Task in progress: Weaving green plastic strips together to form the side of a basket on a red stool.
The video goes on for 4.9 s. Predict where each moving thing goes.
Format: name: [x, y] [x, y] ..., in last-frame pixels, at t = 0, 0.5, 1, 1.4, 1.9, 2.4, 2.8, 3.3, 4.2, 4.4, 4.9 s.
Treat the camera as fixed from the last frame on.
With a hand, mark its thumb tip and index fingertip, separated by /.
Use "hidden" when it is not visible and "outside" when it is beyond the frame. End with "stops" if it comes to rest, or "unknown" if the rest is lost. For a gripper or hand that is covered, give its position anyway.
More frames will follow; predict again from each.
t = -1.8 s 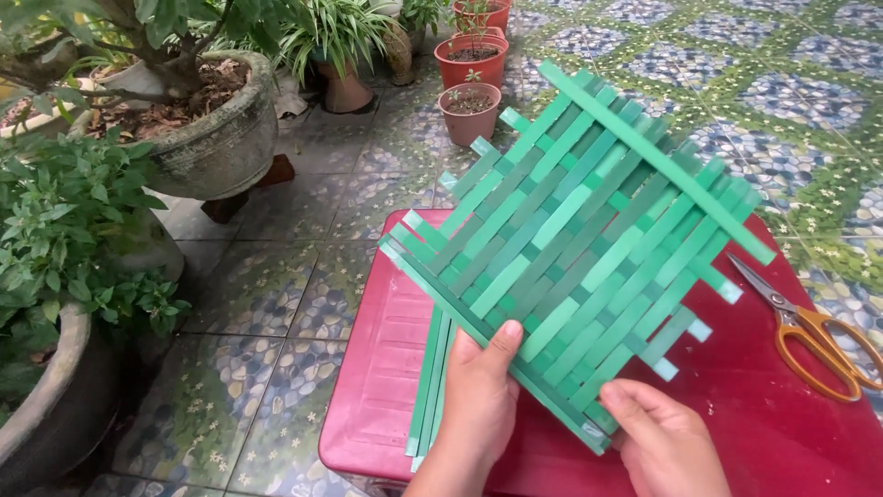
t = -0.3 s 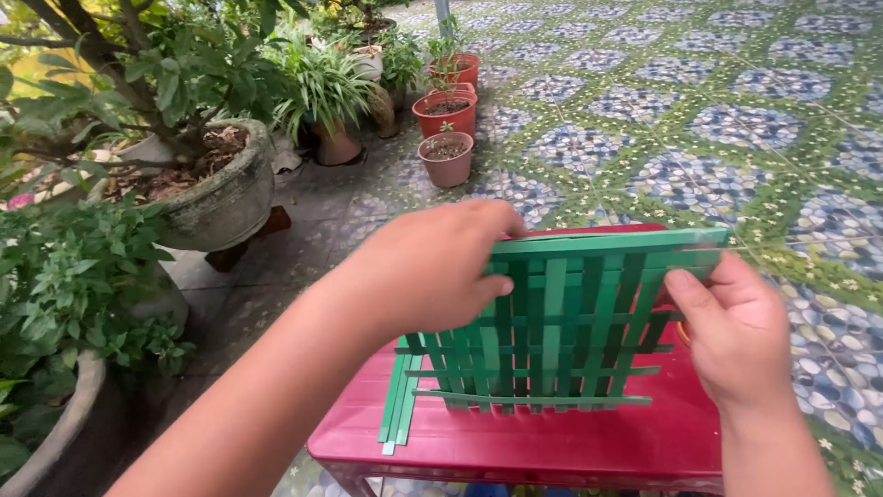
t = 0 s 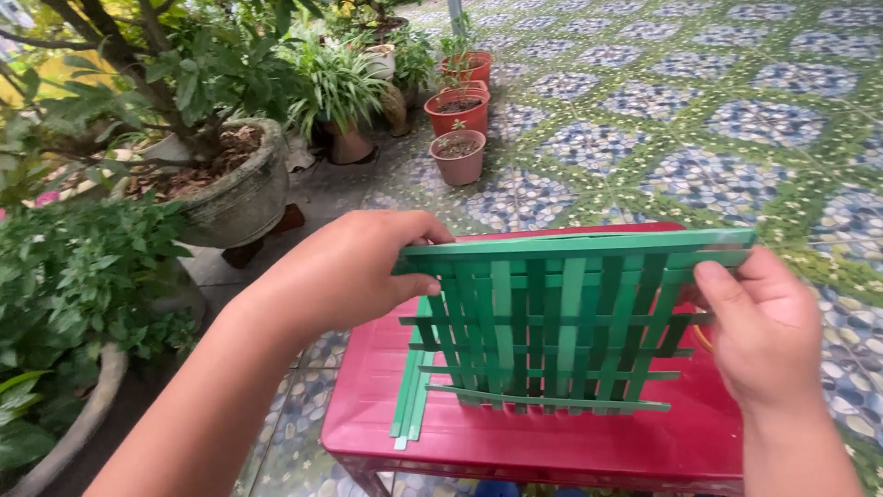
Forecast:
left hand: [432, 290]/[441, 255] [406, 288]/[408, 278] [402, 284]/[397, 283] [404, 285]/[395, 284] [414, 295]/[416, 285] [418, 294]/[413, 302] [419, 300]/[417, 308] [422, 308]/[420, 310] [420, 314]/[418, 308] [420, 305]/[403, 276] [453, 289]/[461, 257]
right hand: [704, 269]/[699, 250] [715, 269]/[735, 206] [722, 261]/[722, 216] [722, 259]/[718, 222] [711, 282]/[701, 272] [711, 288]/[699, 283] [705, 293]/[698, 288] [703, 298]/[696, 296] [699, 295]/[691, 279] [690, 297]/[682, 283] [708, 281]/[697, 259]

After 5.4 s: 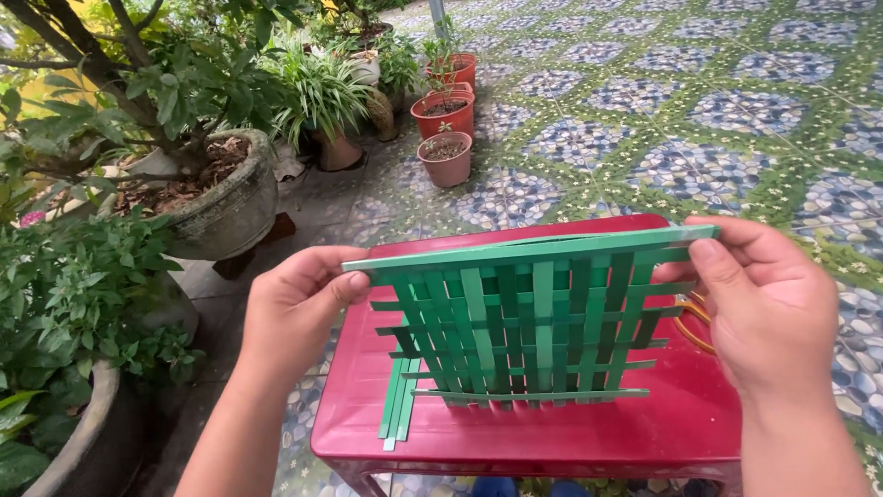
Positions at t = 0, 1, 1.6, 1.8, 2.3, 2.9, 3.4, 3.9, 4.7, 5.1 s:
left hand: [365, 280]/[364, 259] [503, 260]/[524, 262] [546, 259]/[506, 270] [547, 258]/[507, 268] [526, 265]/[504, 257] [377, 272]/[397, 255] [368, 288]/[360, 245] [369, 283]/[380, 298] stops
right hand: [697, 245]/[692, 223] [695, 246]/[690, 229] [700, 255]/[693, 234] [694, 261]/[686, 235] [684, 267]/[684, 232] [682, 255]/[681, 229] [678, 256]/[681, 213] [682, 254]/[676, 238] [680, 253]/[698, 229] [675, 247]/[683, 221]

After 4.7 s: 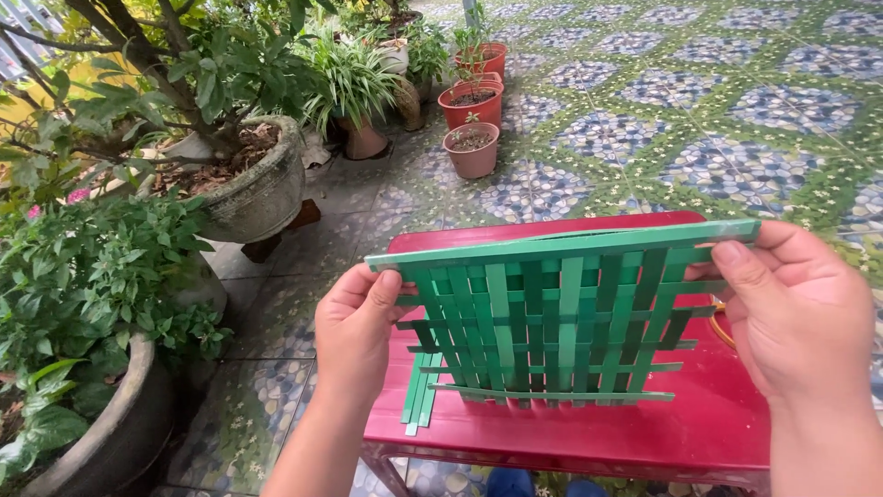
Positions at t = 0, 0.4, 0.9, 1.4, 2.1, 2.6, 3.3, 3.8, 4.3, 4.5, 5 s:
woven green plastic strip panel: [552, 318] [551, 317] [546, 319] [546, 319] [547, 320] [544, 305] [565, 337] [572, 336] [554, 339] stops
bunch of loose green plastic strips: [424, 377] [424, 377] [424, 377] [424, 377] [424, 377] [424, 377] [424, 377] [424, 377] [400, 307] [404, 311] [412, 311]
left hand: [396, 275]/[401, 285] [394, 274]/[402, 283] [384, 273]/[394, 279] [379, 275]/[383, 267] [373, 285]/[375, 270] [426, 354]/[397, 323] [527, 426]/[523, 435] [499, 367]/[496, 365] [430, 338]/[408, 331] [414, 353]/[403, 333] [408, 345]/[413, 337]
right hand: [726, 252]/[747, 228] [723, 246]/[732, 219] [706, 248]/[711, 212] [702, 247]/[708, 208] [707, 249]/[711, 208] [655, 268]/[657, 243] [657, 303]/[663, 287] [666, 363]/[677, 358] [672, 412]/[663, 410] [654, 397]/[616, 401] [751, 259]/[718, 244]

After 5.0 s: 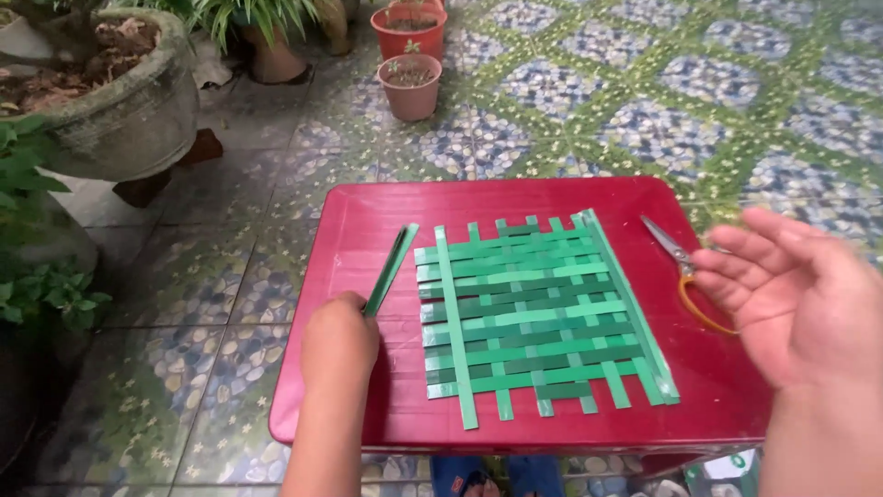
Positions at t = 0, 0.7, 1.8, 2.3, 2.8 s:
bunch of loose green plastic strips: [379, 293] [421, 284] [365, 309] stops
single green plastic strip: hidden hidden outside [494, 386] [443, 344]
left hand: [360, 322]/[364, 311] [415, 310]/[413, 307] [432, 338]/[411, 330] [423, 322]/[410, 321] [411, 330]/[414, 329]
right hand: [780, 241]/[741, 221] [638, 310]/[617, 299] outside [496, 469]/[516, 468] [474, 422]/[495, 436]

